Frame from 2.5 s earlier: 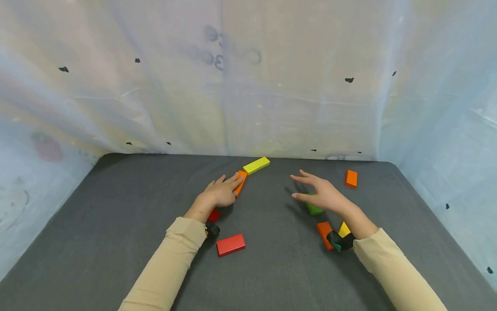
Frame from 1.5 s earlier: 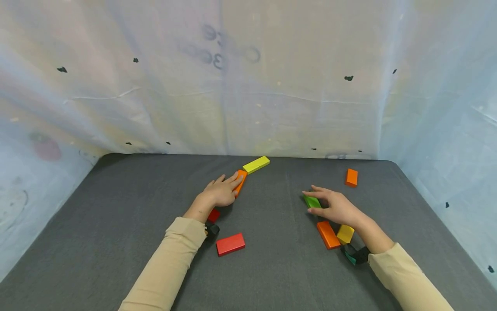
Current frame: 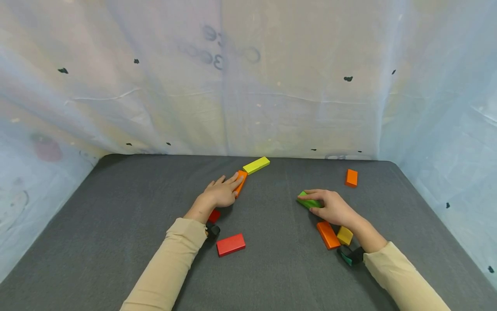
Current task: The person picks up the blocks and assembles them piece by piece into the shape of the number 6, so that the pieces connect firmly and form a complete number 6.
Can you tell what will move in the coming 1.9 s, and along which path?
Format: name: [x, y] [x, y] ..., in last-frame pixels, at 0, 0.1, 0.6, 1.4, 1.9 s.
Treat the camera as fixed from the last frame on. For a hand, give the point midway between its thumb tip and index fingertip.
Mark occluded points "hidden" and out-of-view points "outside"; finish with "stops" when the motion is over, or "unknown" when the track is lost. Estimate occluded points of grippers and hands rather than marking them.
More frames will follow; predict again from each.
green rectangular block: [309, 201] [307, 200] [297, 196] [275, 195] [264, 195]
right hand: [303, 204] [302, 204] [293, 200] [270, 198] [258, 197]

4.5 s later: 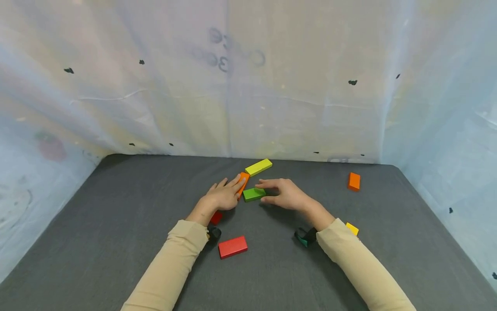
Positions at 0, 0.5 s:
right hand: [255, 194] [270, 189]

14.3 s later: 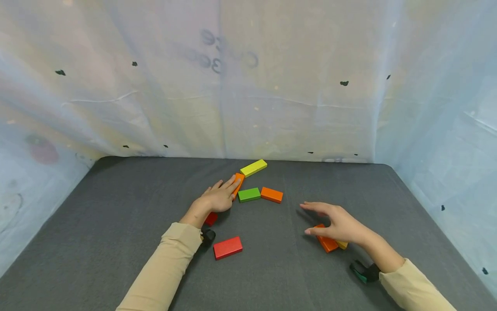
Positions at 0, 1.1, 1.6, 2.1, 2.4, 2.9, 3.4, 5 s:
orange rectangular block: [326, 238] [324, 237] [326, 239] [321, 235] [313, 227] [301, 219] [291, 215] [287, 212]
right hand: [301, 219] [315, 239] [318, 241] [314, 236] [307, 228] [295, 221] [285, 216] [280, 214]

